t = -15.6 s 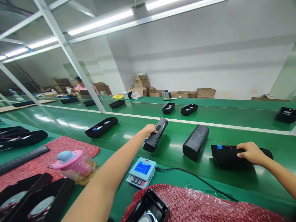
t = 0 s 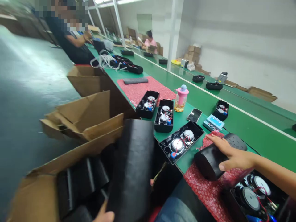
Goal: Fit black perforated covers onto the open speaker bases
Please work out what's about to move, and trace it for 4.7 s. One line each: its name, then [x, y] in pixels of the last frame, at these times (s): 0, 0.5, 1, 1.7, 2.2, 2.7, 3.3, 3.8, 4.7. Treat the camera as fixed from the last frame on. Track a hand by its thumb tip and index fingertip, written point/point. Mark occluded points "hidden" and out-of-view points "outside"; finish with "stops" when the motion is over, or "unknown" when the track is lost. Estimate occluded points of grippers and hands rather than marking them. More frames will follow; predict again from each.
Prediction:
black speaker housing: [221, 155] [218, 149] [218, 149] [218, 149] [218, 149] [218, 149] [218, 149] [215, 145] [214, 144]
black perforated cover: hidden [264, 198] outside [259, 192] [256, 190] [252, 188] [262, 186] stops
right hand: [218, 171]/[205, 139] outside/[268, 191] outside [291, 185]/[286, 181] [280, 171]/[274, 172] [277, 173]/[274, 174] outside outside outside/[287, 204]

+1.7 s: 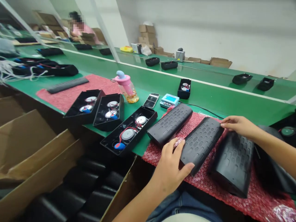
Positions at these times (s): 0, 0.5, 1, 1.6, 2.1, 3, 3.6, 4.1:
left hand: [193, 168]/[184, 143] [201, 172]/[192, 144] [198, 167]/[194, 144] [180, 133]/[179, 115] [173, 123]/[169, 109] [179, 118]/[168, 108] [173, 123]/[168, 108] unknown
right hand: [219, 127]/[220, 126] [216, 120]/[215, 123] [217, 123]/[216, 124] [242, 155]/[229, 144] [241, 162]/[223, 145] [241, 152]/[217, 142] [244, 148]/[219, 141] [245, 143]/[218, 138]

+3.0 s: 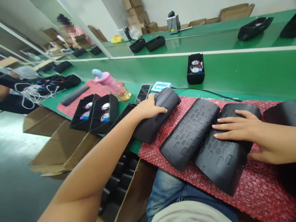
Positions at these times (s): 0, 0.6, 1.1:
left hand: [168, 110]/[155, 100] [161, 117]/[155, 99] unknown
right hand: [250, 150]/[214, 138] [255, 145]/[216, 138] [260, 136]/[216, 132]

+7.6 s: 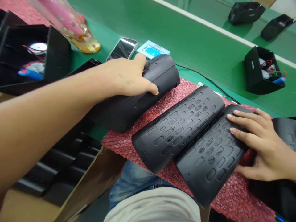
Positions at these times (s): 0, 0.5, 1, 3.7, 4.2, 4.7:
black speaker housing: hidden [139, 92] [140, 94] hidden [247, 45] [247, 45]
open speaker base with blue battery: [264, 71] [264, 71] [264, 71] outside [114, 114] [121, 109]
right hand: [231, 162]/[228, 136] [234, 157]/[229, 134] [233, 160]/[228, 134] [219, 126]/[218, 124] unknown

